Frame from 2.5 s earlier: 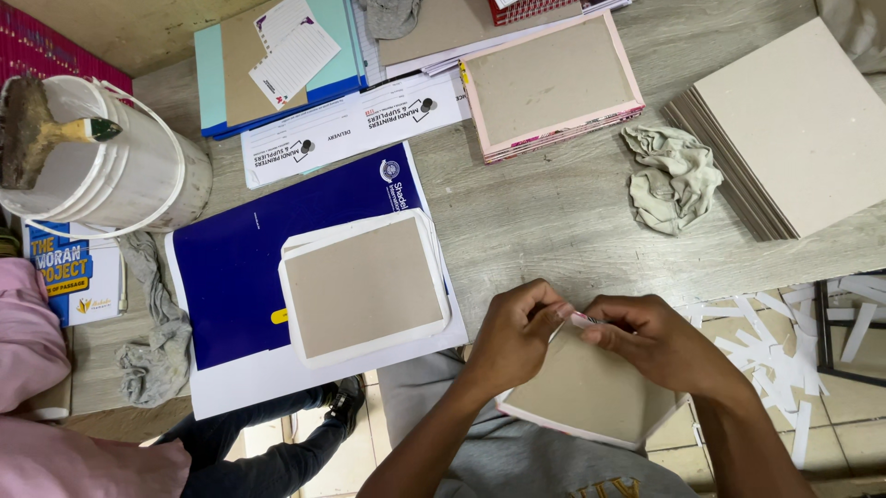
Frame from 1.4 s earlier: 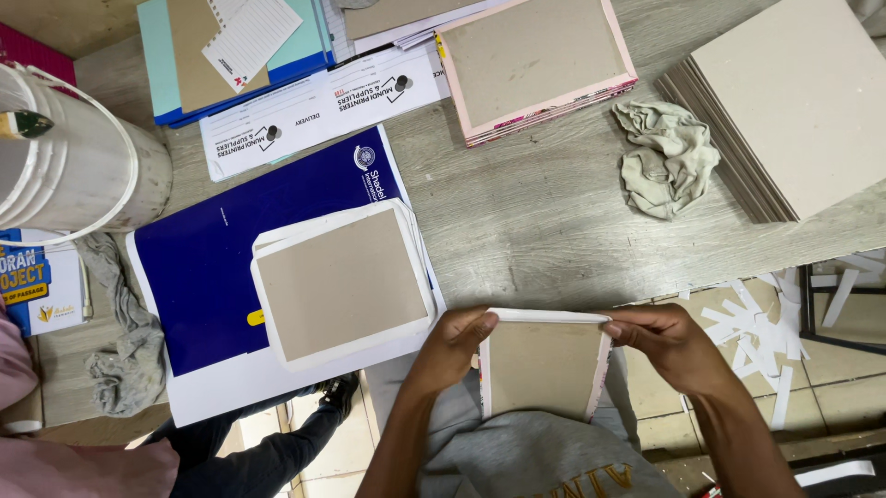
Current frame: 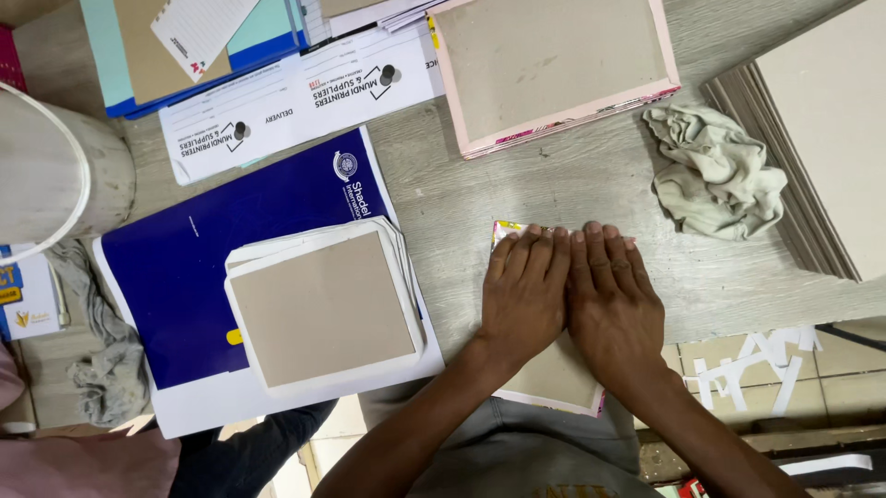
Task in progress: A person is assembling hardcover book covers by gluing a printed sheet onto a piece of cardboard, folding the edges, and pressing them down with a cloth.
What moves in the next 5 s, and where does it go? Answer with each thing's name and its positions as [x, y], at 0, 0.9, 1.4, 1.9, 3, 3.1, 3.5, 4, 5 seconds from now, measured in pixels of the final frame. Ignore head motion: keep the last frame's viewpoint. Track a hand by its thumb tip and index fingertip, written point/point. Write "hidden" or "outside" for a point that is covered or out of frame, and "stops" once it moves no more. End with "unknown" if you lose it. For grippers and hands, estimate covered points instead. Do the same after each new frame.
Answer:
pink floral book cover: [554, 339] [551, 341] [548, 338] [554, 354] [564, 339] [573, 319] [566, 348] [512, 331] [554, 62]
pale green crumpled cloth: [716, 173] [641, 199] [615, 203] [731, 296] stops
left hand: [559, 277]/[569, 241] [530, 291]/[540, 284] [522, 295]/[537, 290] [518, 305]/[533, 308] [458, 331]/[508, 335] [463, 346]/[513, 340] [484, 396]/[528, 358] [334, 329]/[413, 279] [490, 54]/[483, 74]
right hand: [571, 283]/[575, 245] [614, 292]/[598, 293] [611, 290]/[598, 298] [737, 287]/[725, 274] [735, 298]/[677, 317] [721, 314]/[667, 309] [693, 342]/[632, 323] [626, 360]/[596, 348] [614, 62]/[661, 24]

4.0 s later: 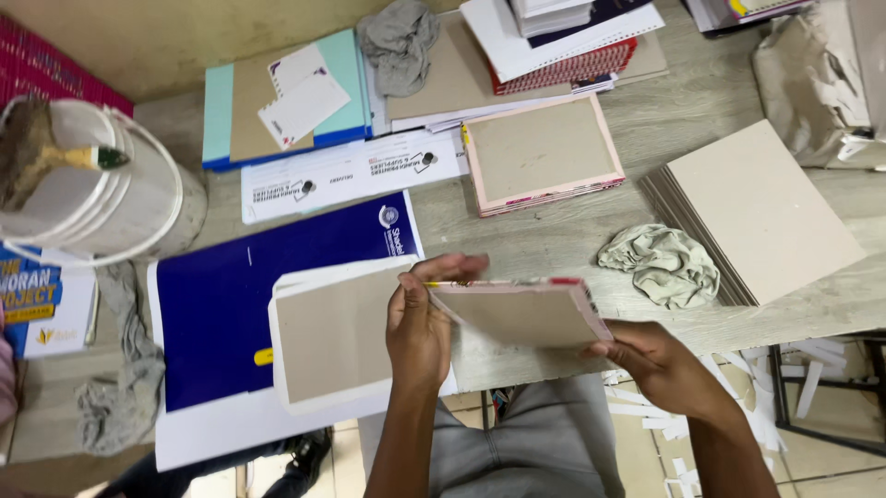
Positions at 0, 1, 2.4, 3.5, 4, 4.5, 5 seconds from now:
pink floral book cover: [519, 311] [534, 156] [528, 210] [529, 245] [531, 242] [533, 195] [525, 148]
stack of pink floral book covers: [541, 152] [535, 163] [527, 198] [527, 230] [530, 228] [532, 187] [525, 153]
left hand: [405, 284]/[454, 263] [495, 147]/[488, 162] [459, 199]/[466, 206] [455, 291]/[442, 226] [466, 277]/[451, 241] [470, 218]/[447, 187] [513, 149]/[469, 130]
right hand: [602, 347]/[579, 344] [573, 160]/[599, 142] [622, 174]/[607, 188] [585, 266]/[597, 226] [570, 277]/[583, 251] [568, 231]/[600, 180] [567, 178]/[593, 166]

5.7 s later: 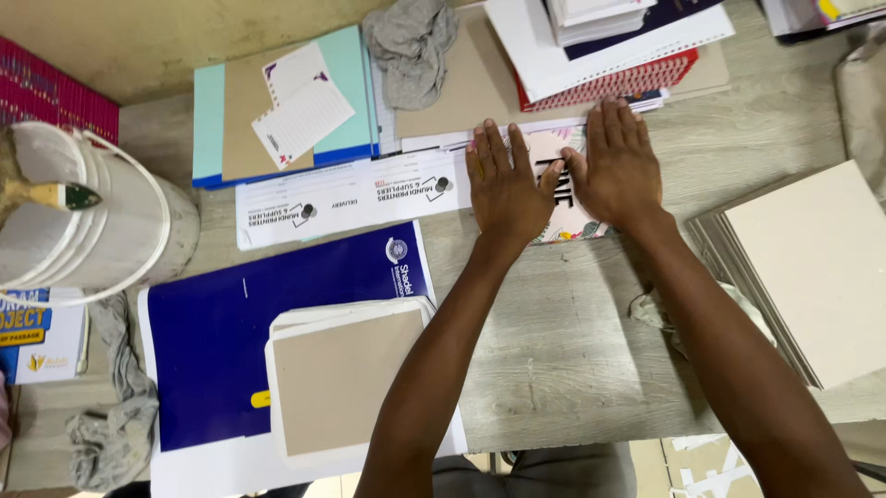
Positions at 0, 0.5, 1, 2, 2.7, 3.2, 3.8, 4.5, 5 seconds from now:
stack of cardboards with white paper borders: [346, 380] [346, 380] [346, 380] [361, 420] [363, 394] [359, 385] [383, 355] stops
wide wooden glue brush: [28, 194] [28, 194] [28, 194] [28, 194] [28, 194] [28, 194] [28, 194] [18, 180] outside
left hand: [564, 164]/[514, 128] [569, 180]/[517, 142] [471, 218]/[448, 179] [282, 437]/[270, 409] [280, 453]/[256, 427] [272, 439]/[241, 414] [306, 356]/[287, 341] [53, 248]/[7, 191] outside
right hand: [568, 155]/[602, 113] [578, 155]/[620, 120] [599, 185]/[650, 154] [432, 404]/[458, 348] [446, 398]/[452, 359] [434, 396]/[443, 363] [415, 361]/[434, 339] [429, 335]/[460, 346] [446, 335]/[460, 320]

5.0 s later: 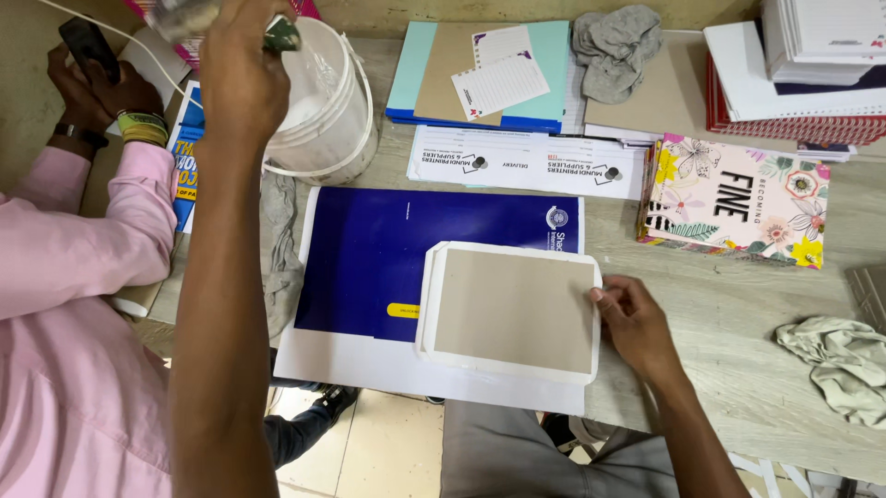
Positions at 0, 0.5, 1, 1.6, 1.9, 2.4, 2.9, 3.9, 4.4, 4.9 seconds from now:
wide wooden glue brush: [221, 19] [580, 322] [569, 225] [611, 236] [468, 216] [707, 310] [666, 396] [669, 331] [635, 312] [631, 293]
blue and white printed sheet: [435, 295] [435, 295] [435, 295] [435, 295] [435, 295] [435, 295] [435, 295] [435, 295] [434, 289] [498, 313]
left hand: [271, 72]/[298, 41] [582, 357]/[629, 336] [548, 373]/[517, 310] [551, 380]/[517, 314] [550, 378]/[517, 313] [546, 376]/[516, 312] [540, 372]/[512, 315] [488, 343]/[465, 310] [393, 389]/[390, 388] [484, 428]/[481, 433]
right hand: [596, 302]/[605, 295] [617, 351]/[605, 327] [562, 247]/[601, 254] [605, 254]/[634, 266] [480, 233]/[497, 234] [692, 322]/[753, 350] [641, 404]/[662, 456] [686, 333]/[656, 322] [638, 317]/[629, 320] [632, 305]/[632, 303]

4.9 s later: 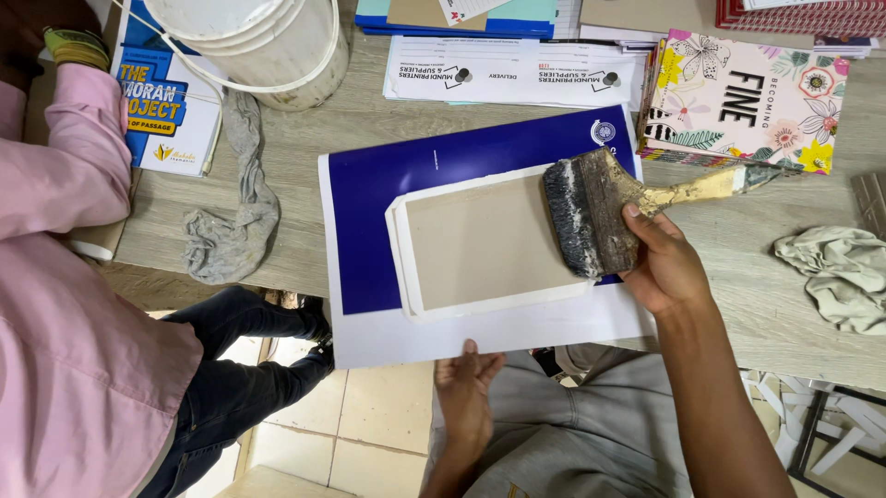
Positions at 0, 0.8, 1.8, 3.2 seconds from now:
stack of cardboards with white paper borders: [487, 241] [462, 246] [471, 247] [471, 247]
wide wooden glue brush: [623, 205] [542, 304] [586, 299] [561, 346]
left hand: [472, 353]/[469, 357] [431, 287]/[429, 265] [429, 288]/[430, 270] [432, 282]/[463, 225]
right hand: [625, 216]/[624, 215] [549, 325]/[525, 303] [590, 311]/[562, 304] [527, 354]/[538, 346]

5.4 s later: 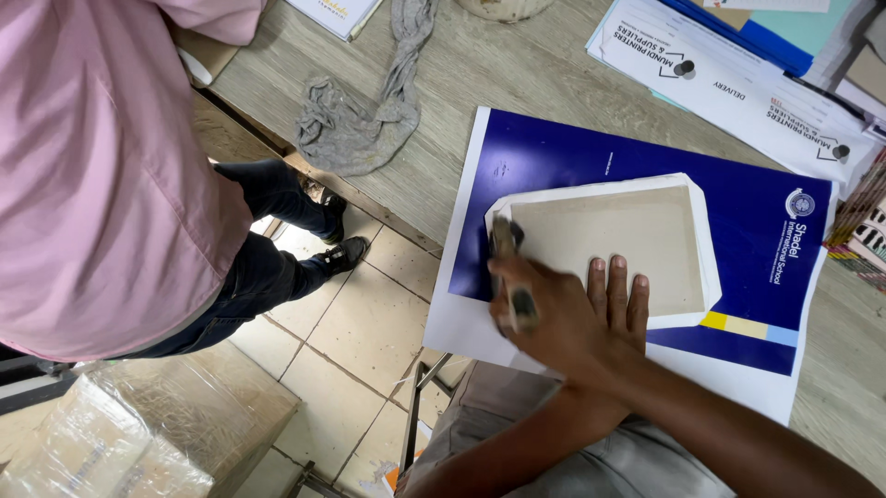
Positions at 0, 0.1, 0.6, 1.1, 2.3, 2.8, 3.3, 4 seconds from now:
wide wooden glue brush: [509, 270] [506, 214] [653, 186] [776, 167] [833, 45] outside outside outside
left hand: [676, 373]/[641, 287] [673, 366]/[640, 289] [669, 377]/[643, 299] [677, 392]/[645, 291] outside outside outside [614, 352]/[635, 296]
right hand: [504, 314]/[500, 274] [495, 241]/[493, 207] [611, 204]/[642, 160] [735, 186]/[775, 150] [875, 387]/outside [703, 412]/[694, 405] [697, 411]/[687, 403] [695, 363]/[675, 343]

